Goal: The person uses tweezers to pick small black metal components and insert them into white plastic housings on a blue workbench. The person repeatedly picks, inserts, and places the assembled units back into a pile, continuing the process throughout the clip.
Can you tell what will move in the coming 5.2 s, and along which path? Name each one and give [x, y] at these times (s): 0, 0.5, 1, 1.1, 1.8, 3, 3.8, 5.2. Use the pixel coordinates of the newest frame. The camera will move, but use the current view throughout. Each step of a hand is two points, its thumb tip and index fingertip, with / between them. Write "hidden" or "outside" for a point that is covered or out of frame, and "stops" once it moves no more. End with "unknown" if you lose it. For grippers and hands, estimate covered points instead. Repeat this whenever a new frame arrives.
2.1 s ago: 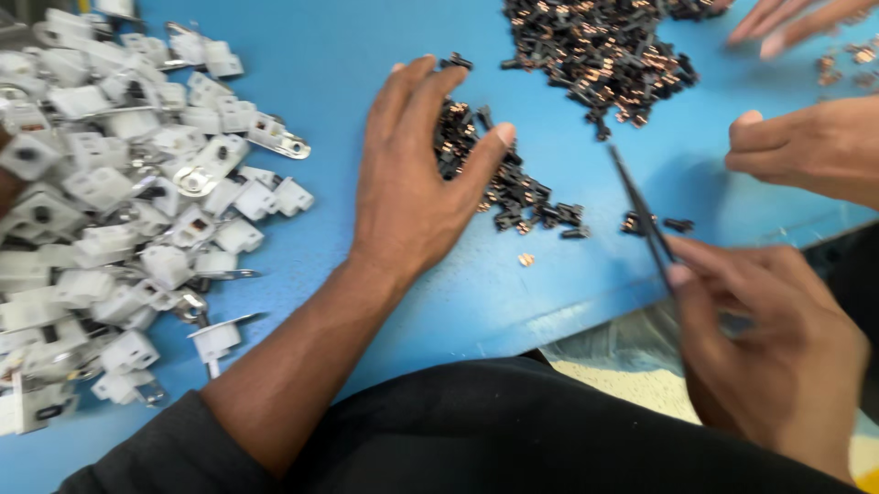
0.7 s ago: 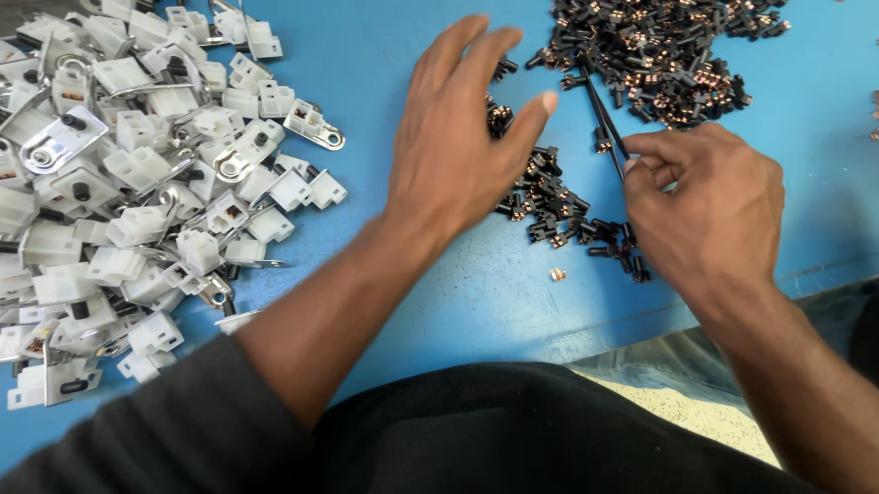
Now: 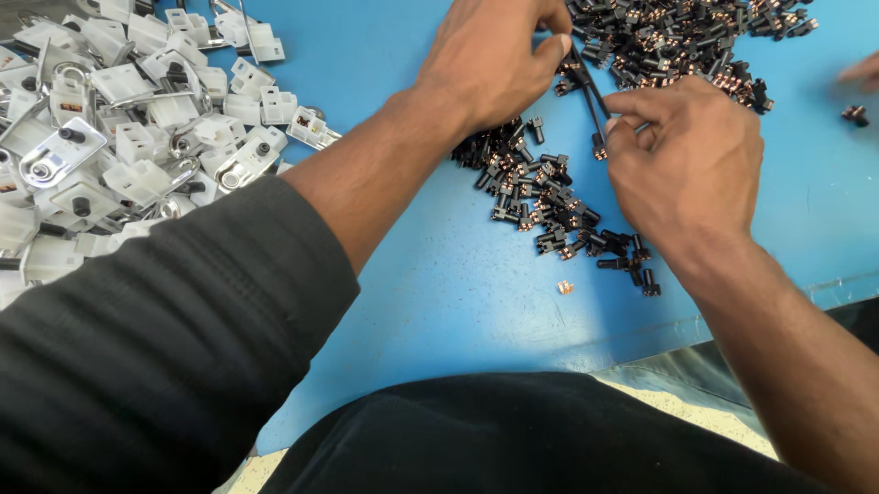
black tweezers: [591, 93] [576, 106] [652, 142] [691, 153] [713, 177] outside hidden outside
small copper contact: [564, 287] [564, 287] [564, 287] [564, 287] [601, 288] hidden hidden [710, 276]
left hand: [556, 50]/[552, 38] [521, 55]/[511, 54] [550, 49]/[548, 21] [540, 61]/[533, 38] [599, 285]/[583, 272] [699, 238]/[715, 239] [431, 104]/[409, 87] unknown
right hand: [620, 127]/[614, 102] [621, 142]/[609, 125] [681, 193]/[673, 173] [693, 200]/[686, 180] [718, 200]/[716, 193] [866, 191]/outside unknown

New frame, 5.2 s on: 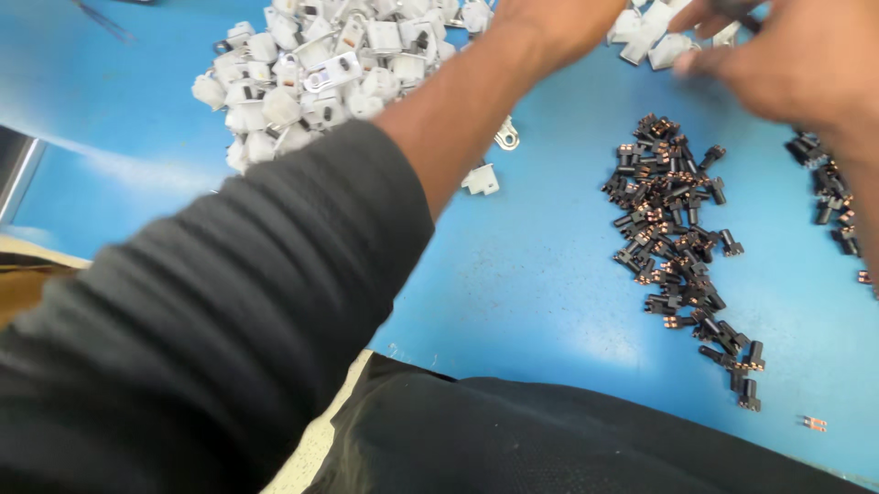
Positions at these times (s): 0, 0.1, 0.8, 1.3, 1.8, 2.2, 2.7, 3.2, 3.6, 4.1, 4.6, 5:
black tweezers: [735, 12] [702, 17] hidden hidden [760, 192] hidden hidden hidden [726, 168] [753, 122] [774, 127] [795, 133]
white plastic housing with metal tab: hidden hidden [462, 288] [578, 329] [480, 274] [443, 268] [504, 243] [545, 247] [533, 249] [481, 175] hidden hidden
white plastic housing with metal tab: hidden hidden hidden hidden hidden hidden hidden hidden hidden hidden [753, 47] [530, 207]
small black and copper component: hidden hidden [780, 387] [793, 340] [554, 241] [555, 241] [558, 240] [561, 239] [550, 241] hidden hidden hidden
right hand: [689, 59]/[710, 35] [678, 54]/[699, 30] [846, 405]/[838, 383] [768, 356]/[784, 351] [568, 253]/[594, 237] [561, 234]/[589, 222] [625, 188]/[643, 181] [757, 171]/[772, 81] [774, 102]/[711, 100] [763, 103]/[732, 118] [744, 41]/[742, 49] [679, 159]/[685, 167]

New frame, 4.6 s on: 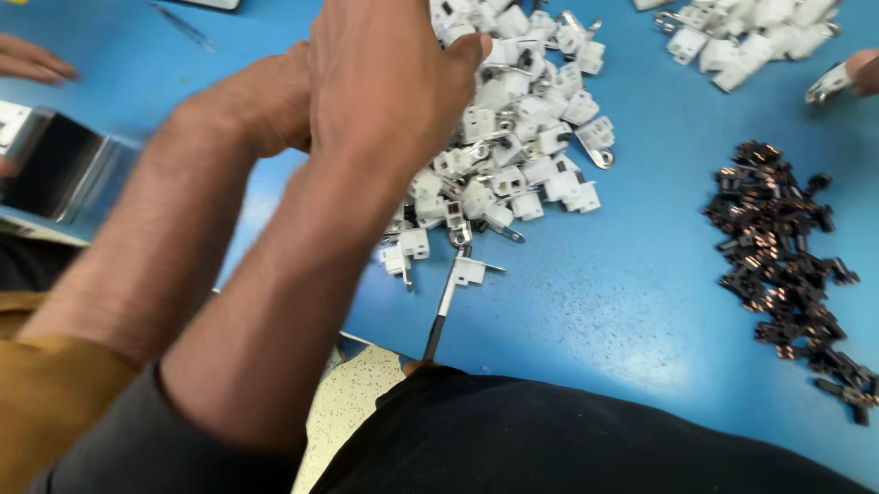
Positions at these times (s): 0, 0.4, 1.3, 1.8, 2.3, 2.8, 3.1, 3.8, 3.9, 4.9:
black tweezers: outside outside outside [867, 179] [768, 205] [800, 30] [803, 170] hidden hidden outside
white plastic housing with metal tab: [830, 84] [662, 233] [653, 238] [663, 243] [650, 258] hidden hidden hidden hidden hidden
white plastic housing with metal tab: hidden hidden hidden hidden hidden [751, 71] [653, 217] [649, 226] [660, 233] [659, 260]
small black and copper component: hidden hidden [674, 218] [686, 242] hidden hidden hidden hidden hidden hidden
small black and copper component: hidden hidden hidden hidden hidden hidden hidden [818, 104] [794, 114] [664, 253]
left hand: [495, 40]/[453, 3] [706, 275]/[679, 224] [709, 275]/[667, 238] [694, 281]/[672, 250] [668, 287]/[649, 252] [484, 79]/[461, 22] [691, 249]/[672, 183] [686, 271]/[658, 229] [702, 276]/[672, 232] [701, 308]/[673, 257]
right hand: [823, 77]/[814, 85] [779, 190]/[780, 198] [719, 237]/[704, 213] outside/[843, 91] [814, 159]/[725, 173] [720, 61]/[765, 50] [746, 201]/[726, 220] [792, 124]/[804, 124] [780, 146]/[786, 143] [761, 231]/[750, 201]

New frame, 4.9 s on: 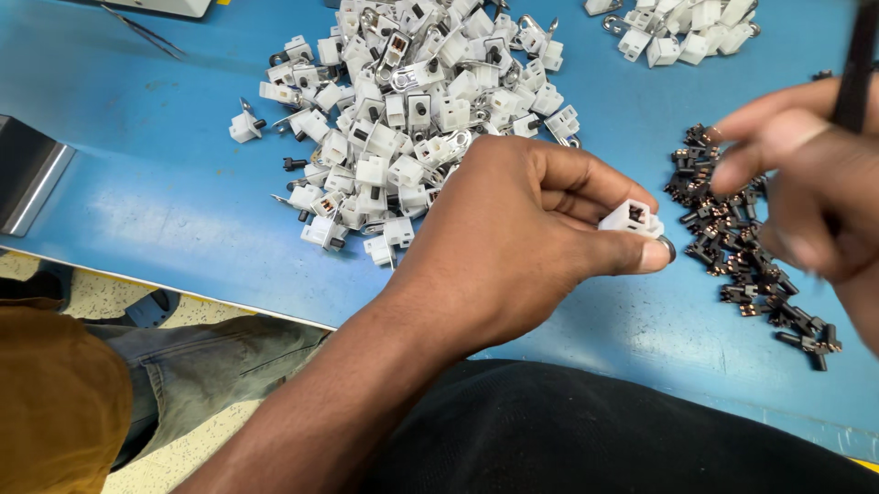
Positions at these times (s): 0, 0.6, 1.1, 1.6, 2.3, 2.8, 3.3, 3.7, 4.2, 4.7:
black tweezers: [852, 103] [760, 160] [774, 119] [670, 18] [773, 122] [864, 213] [736, 82] [760, 59] [773, 100] [791, 160]
white plastic housing with metal tab: [632, 221] [671, 209] [555, 127] hidden hidden hidden hidden hidden hidden hidden
white plastic housing with metal tab: hidden hidden hidden hidden [634, 36] [628, 287] [629, 353] [633, 299] [671, 173] [618, 204]
small black and copper component: [636, 214] [679, 202] hidden hidden hidden hidden hidden hidden hidden hidden
small black and copper component: hidden hidden hidden hidden hidden hidden [702, 138] [712, 107] [702, 162] [642, 201]
left hand: [673, 256]/[643, 220] [715, 248]/[672, 204] [595, 137]/[581, 115] unknown
right hand: [715, 191]/[703, 169] [730, 58]/[695, 99] [763, 67]/[732, 79] [614, 52]/[647, 28] [631, 69]/[656, 55] [755, 215]/[750, 246] [700, 130]/[719, 117] [703, 99]/[719, 90] [713, 155]/[698, 140] [794, 94]/[745, 98]

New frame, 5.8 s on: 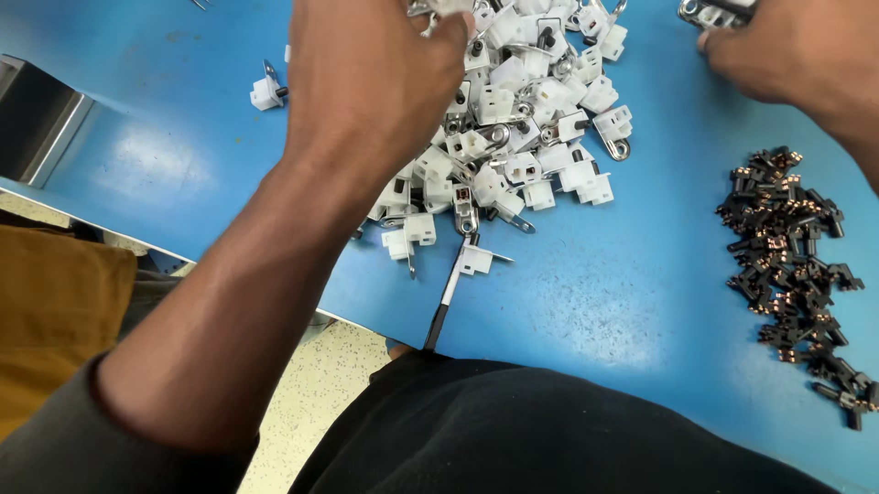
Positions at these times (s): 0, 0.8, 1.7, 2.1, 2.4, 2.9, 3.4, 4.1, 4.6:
black tweezers: [735, 8] outside outside outside outside outside outside [827, 256] [772, 20]
white plastic housing with metal tab: hidden [610, 272] [694, 340] [665, 325] [679, 322] [727, 299] [694, 287] [696, 283] hidden
small black and copper component: hidden hidden hidden hidden hidden [761, 262] [720, 286] hidden hidden
right hand: [696, 20]/[733, 17] [796, 253]/[820, 232] [817, 391]/[843, 382] [818, 398]/[833, 393] [818, 392]/[835, 389] [786, 286]/[791, 258] [876, 245]/[831, 226] outside/[758, 182] [724, 55]/[771, 53]

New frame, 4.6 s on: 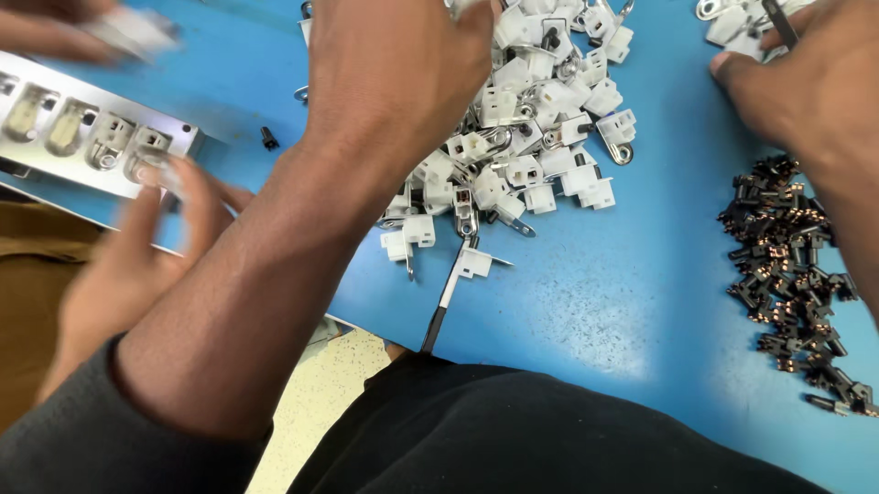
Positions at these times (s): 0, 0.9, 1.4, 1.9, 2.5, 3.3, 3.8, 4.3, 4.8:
black tweezers: [780, 23] outside outside outside outside [784, 50] [819, 28] outside outside
white plastic housing with metal tab: hidden [730, 362] [746, 367] [742, 321] [747, 300] [496, 70] hidden hidden hidden
white plastic housing with metal tab: hidden hidden hidden hidden hidden hidden [734, 46] [679, 336] [700, 384]
small black and copper component: hidden hidden [871, 352] [776, 290] [784, 305] hidden hidden hidden hidden
left hand: [478, 37]/[447, 30] [736, 374]/[707, 334] [761, 406]/[740, 359] [781, 370]/[770, 308] [760, 345]/[747, 287] [523, 92]/[520, 40] [601, 117]/[581, 26] [708, 376]/[679, 341] [734, 437]/[701, 383]
right hand: [730, 57]/[778, 57] [816, 393]/[828, 373] [857, 356]/[840, 364] [834, 277]/[789, 277] [876, 148]/[840, 91] [771, 65]/[761, 62] [714, 86]/[718, 56] [810, 368]/[846, 400] [817, 390]/[839, 394]

